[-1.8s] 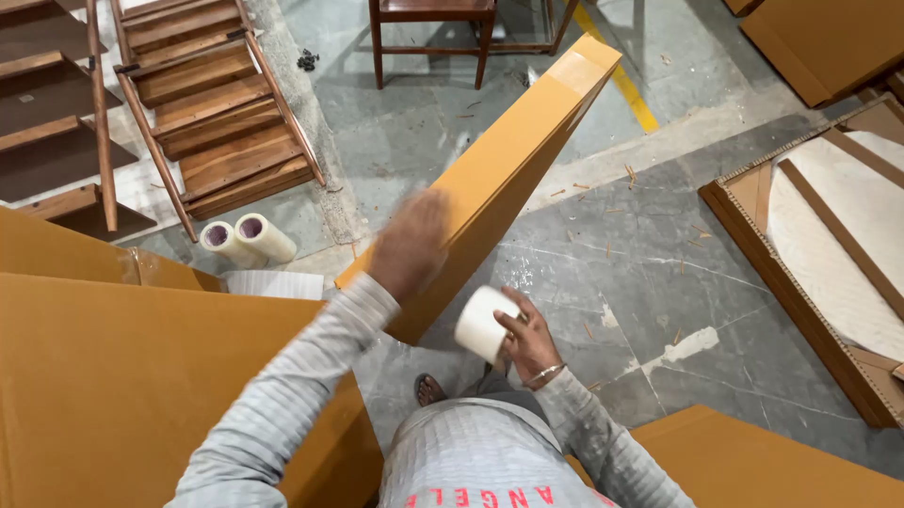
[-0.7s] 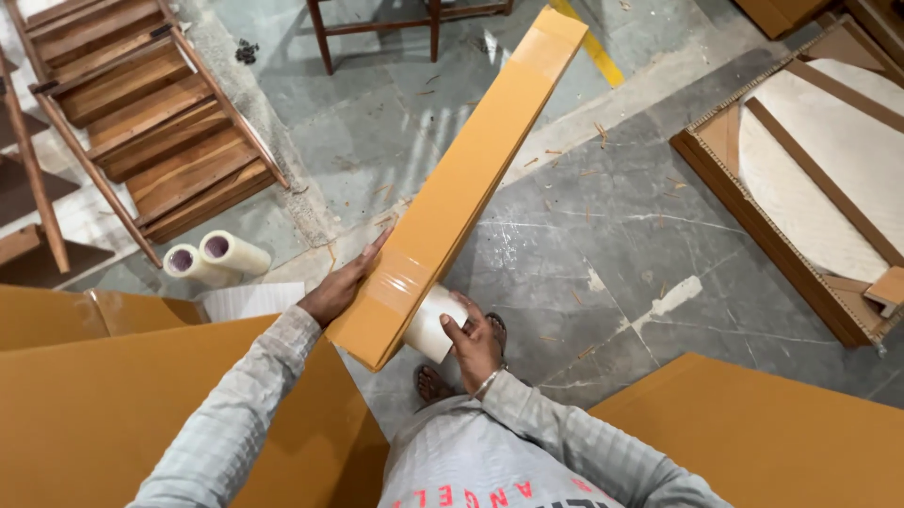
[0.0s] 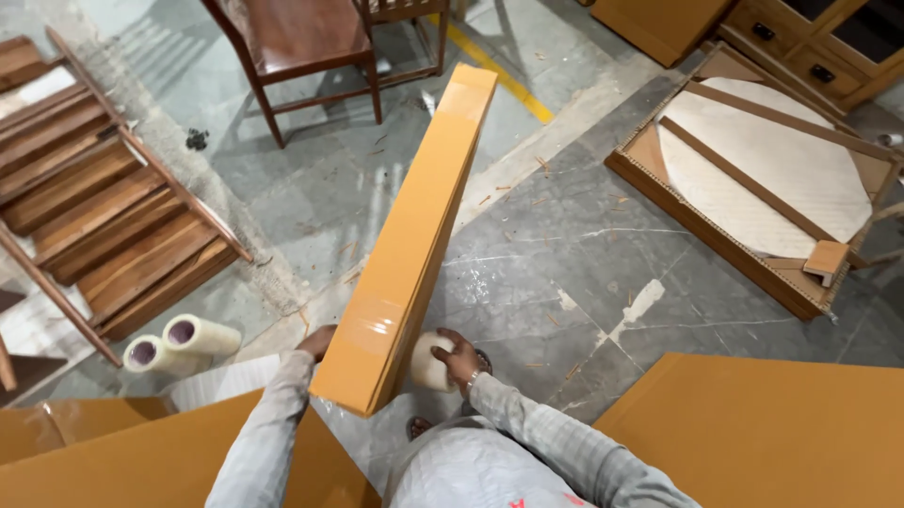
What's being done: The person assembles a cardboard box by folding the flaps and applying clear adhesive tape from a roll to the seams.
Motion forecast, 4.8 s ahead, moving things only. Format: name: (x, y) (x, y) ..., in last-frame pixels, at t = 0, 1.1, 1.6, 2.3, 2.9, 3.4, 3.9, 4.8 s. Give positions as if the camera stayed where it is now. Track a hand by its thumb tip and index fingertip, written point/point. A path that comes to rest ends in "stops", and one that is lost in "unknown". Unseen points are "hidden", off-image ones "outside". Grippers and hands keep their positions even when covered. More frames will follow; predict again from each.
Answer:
taped flat cardboard box: (412, 243) (750, 282) (870, 413) (620, 336) stops
roll of clear tape: (432, 361) outside outside (594, 437) (369, 431) outside outside hidden
folding flat cardboard box: (169, 463) (169, 463) (169, 463) (169, 463) (169, 463) (169, 463) outside (271, 381)
left hand: (352, 330)/(352, 334) (767, 339)/(751, 249) (895, 448)/(848, 372) (600, 415)/(588, 408) (331, 448)/(345, 424) outside outside outside
right hand: (432, 351)/(438, 331) (625, 499)/(638, 490) outside (596, 452)/(599, 395) (405, 443)/(386, 355) outside outside outside

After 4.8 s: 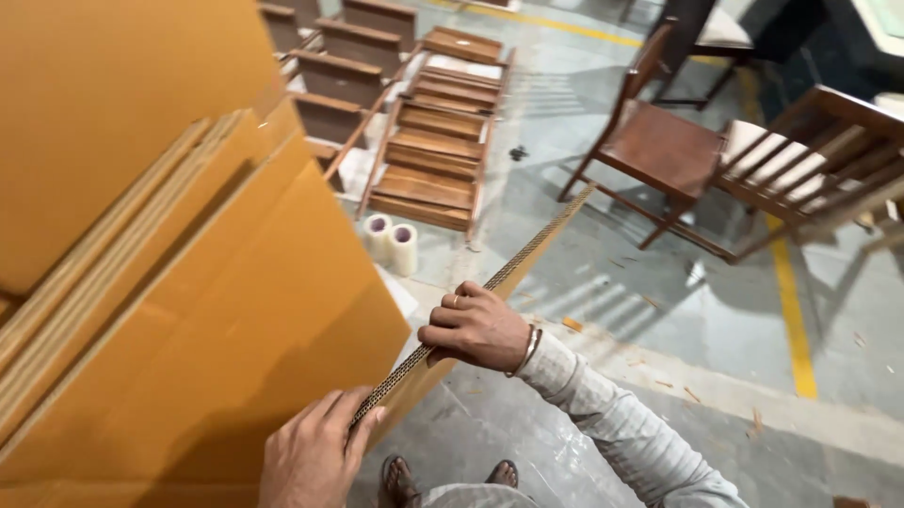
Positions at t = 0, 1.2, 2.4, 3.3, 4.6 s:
roll of clear tape: hidden (505, 419) (483, 387) (429, 307) hidden
folding flat cardboard box: (452, 322) (670, 353) (602, 346) (658, 362) (633, 363)
left hand: (377, 409)/(364, 388) (632, 353)/(638, 328) (616, 382)/(617, 380) (545, 334)/(551, 326) (497, 299)/(502, 287)
right hand: (431, 362)/(429, 339) (698, 334)/(694, 331) (630, 349)/(642, 335) (749, 419)/(754, 411) (820, 475)/(830, 466)

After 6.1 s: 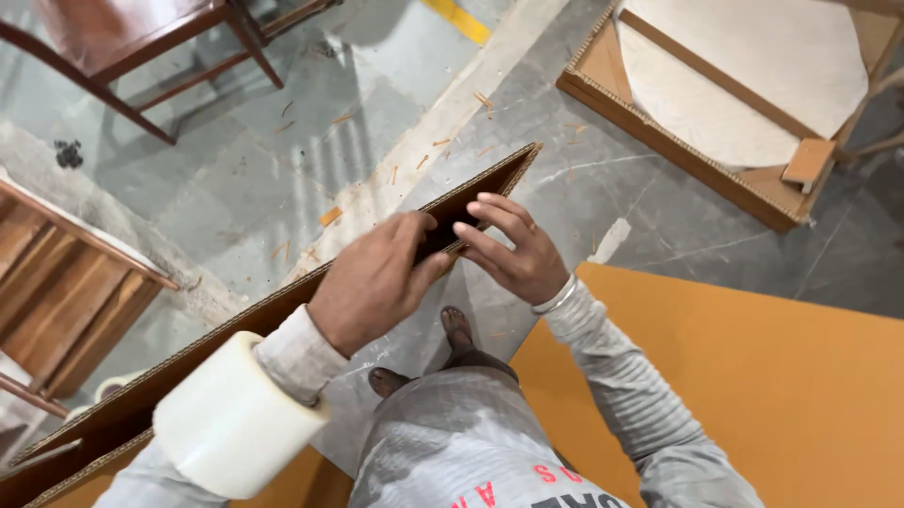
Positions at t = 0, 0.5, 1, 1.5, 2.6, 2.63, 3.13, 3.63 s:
roll of clear tape: (237, 416) (339, 331) (203, 391) outside outside outside outside outside
folding flat cardboard box: (290, 317) (336, 287) (295, 256) (136, 379) (26, 465) (23, 470) outside outside
left hand: (445, 262)/(427, 223) (491, 243)/(495, 191) (374, 244)/(391, 208) (88, 391)/outside outside outside outside outside
right hand: (465, 253)/(462, 225) (525, 182)/(501, 173) (482, 205)/(448, 198) (284, 273)/(268, 254) (254, 271)/(228, 296) (260, 271)/(233, 297) (204, 307)/(168, 306) (202, 436)/(85, 318)

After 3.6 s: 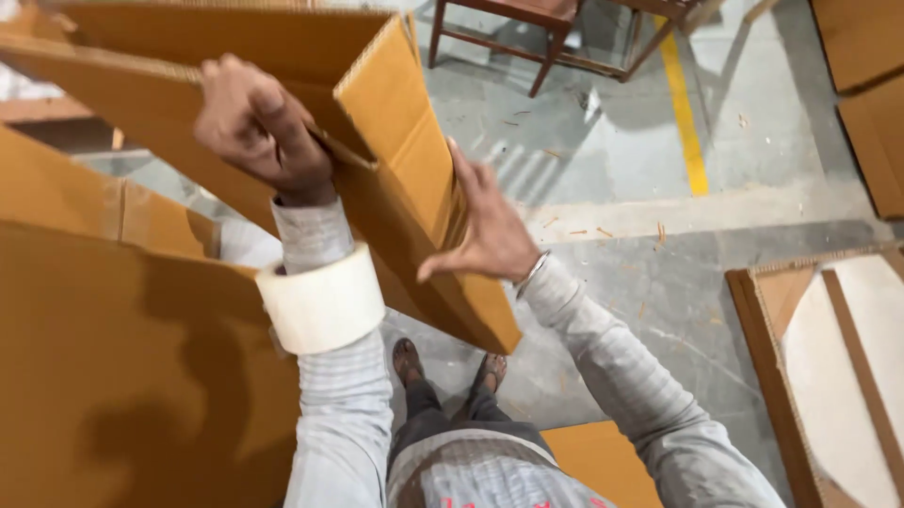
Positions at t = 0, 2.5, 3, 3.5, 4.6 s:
roll of clear tape: (321, 298) hidden hidden hidden (374, 260)
folding flat cardboard box: (311, 155) (322, 253) (321, 245) (358, 215) (370, 191)
right hand: (413, 270)/(455, 146) (509, 294)/(506, 227) (493, 297)/(501, 211) (499, 269)/(508, 206) (610, 188)/(614, 170)

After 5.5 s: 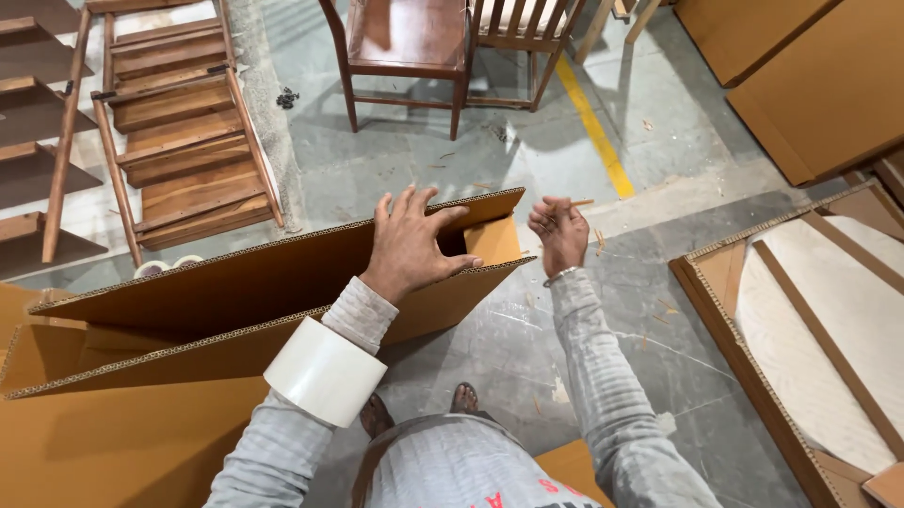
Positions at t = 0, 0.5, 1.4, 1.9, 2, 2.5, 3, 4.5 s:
roll of clear tape: (325, 371) (234, 466) outside (92, 467) (120, 474) (159, 451) (202, 432) (271, 408)
folding flat cardboard box: (275, 303) (360, 282) (333, 288) (346, 296) (345, 298) (355, 275) (363, 267) (376, 282)
left hand: (479, 267)/(460, 209) (221, 251)/(133, 229) (210, 357)/(166, 361) (243, 328)/(217, 316) (246, 324)/(229, 306) (306, 327)/(282, 273) (324, 307)/(304, 265) (361, 294)/(338, 246)
right hand: (549, 204)/(547, 199) (522, 222)/(524, 192) (586, 244)/(548, 198) (547, 225)/(564, 218) (543, 227)/(557, 217) (405, 240)/(401, 181) (384, 236)/(385, 218) (133, 356)/(108, 322)

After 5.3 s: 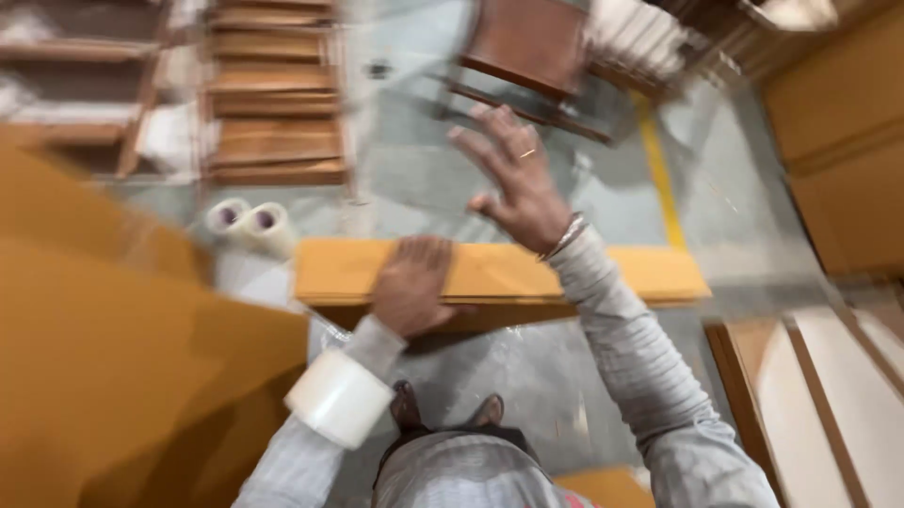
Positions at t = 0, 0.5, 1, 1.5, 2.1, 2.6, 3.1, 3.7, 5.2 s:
roll of clear tape: (339, 399) (392, 371) (494, 336) (466, 291) (566, 239) (647, 232) (655, 232) (680, 291) (652, 355)
folding flat cardboard box: (497, 282) (483, 292) (500, 298) (515, 307) (521, 311) (535, 315) (532, 305) (507, 295) (518, 298)
left hand: (478, 308)/(446, 239) (508, 324)/(491, 249) (611, 313)/(606, 262) (601, 287)/(588, 255) (682, 210)/(681, 212) (605, 229)/(615, 224) (650, 208)/(637, 202) (640, 206)/(631, 208) (646, 266)/(613, 281)
right hand: (467, 208)/(460, 142) (592, 256)/(615, 218) (620, 257)/(635, 218) (674, 258)/(672, 224) (609, 292)/(650, 255) (629, 266)/(688, 249) (624, 264)/(685, 248) (681, 301)/(722, 254) (661, 353)/(684, 335)

